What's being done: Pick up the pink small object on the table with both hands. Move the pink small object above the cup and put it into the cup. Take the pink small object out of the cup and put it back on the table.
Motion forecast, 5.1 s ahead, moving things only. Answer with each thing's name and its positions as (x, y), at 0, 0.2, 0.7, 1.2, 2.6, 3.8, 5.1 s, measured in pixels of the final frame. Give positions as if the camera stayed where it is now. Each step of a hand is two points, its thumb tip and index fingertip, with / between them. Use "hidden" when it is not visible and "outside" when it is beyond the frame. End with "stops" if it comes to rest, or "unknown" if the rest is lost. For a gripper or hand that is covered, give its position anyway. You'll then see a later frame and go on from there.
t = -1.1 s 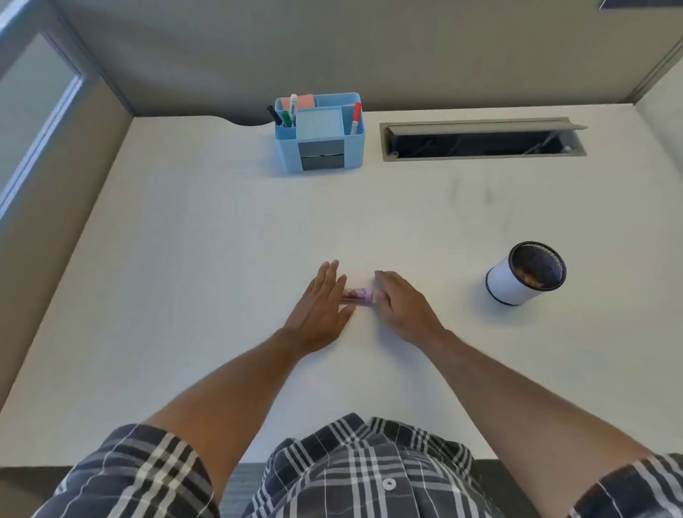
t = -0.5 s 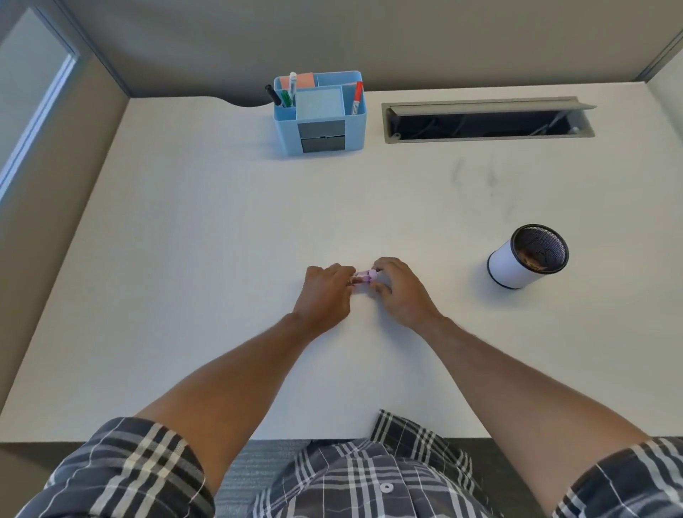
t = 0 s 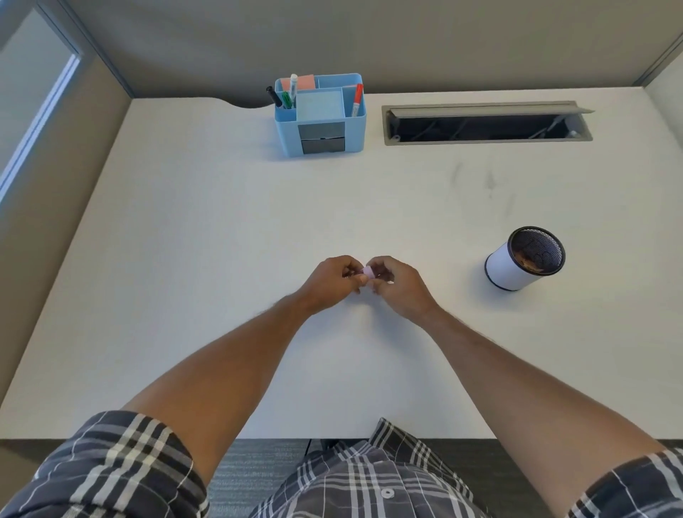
small pink translucent sharpener: (365, 273) (368, 271) (372, 267) (379, 268) (556, 236) (523, 226) (472, 218)
left hand: (365, 276)/(363, 279) (370, 273)/(366, 278) (369, 270)/(371, 272) (374, 272)/(380, 270) (541, 235)/(551, 211) (500, 228)/(507, 218) (457, 226)/(462, 212)
right hand: (367, 277)/(368, 274) (371, 274)/(366, 273) (374, 266)/(368, 270) (386, 266)/(380, 268) (587, 239)/(583, 238) (564, 230)/(562, 223) (490, 224)/(488, 213)

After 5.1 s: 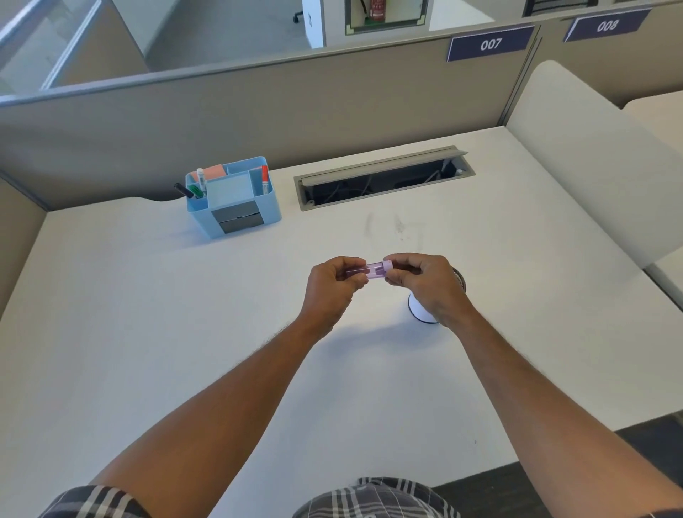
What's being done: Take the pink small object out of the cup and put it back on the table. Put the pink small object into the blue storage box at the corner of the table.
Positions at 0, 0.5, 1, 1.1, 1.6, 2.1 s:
small pink translucent sharpener: (372, 270) (294, 280) (239, 228) (234, 211) (236, 194) (236, 194)
left hand: (361, 280)/(363, 266) (282, 286)/(283, 273) (224, 237)/(231, 223) (216, 222)/(223, 207) (220, 199)/(226, 200) (220, 202)/(226, 192)
right hand: (388, 273)/(384, 263) (306, 279)/(305, 276) (284, 320)/(295, 301) (284, 319)/(293, 300) (282, 313)/(293, 300) (285, 318)/(293, 299)

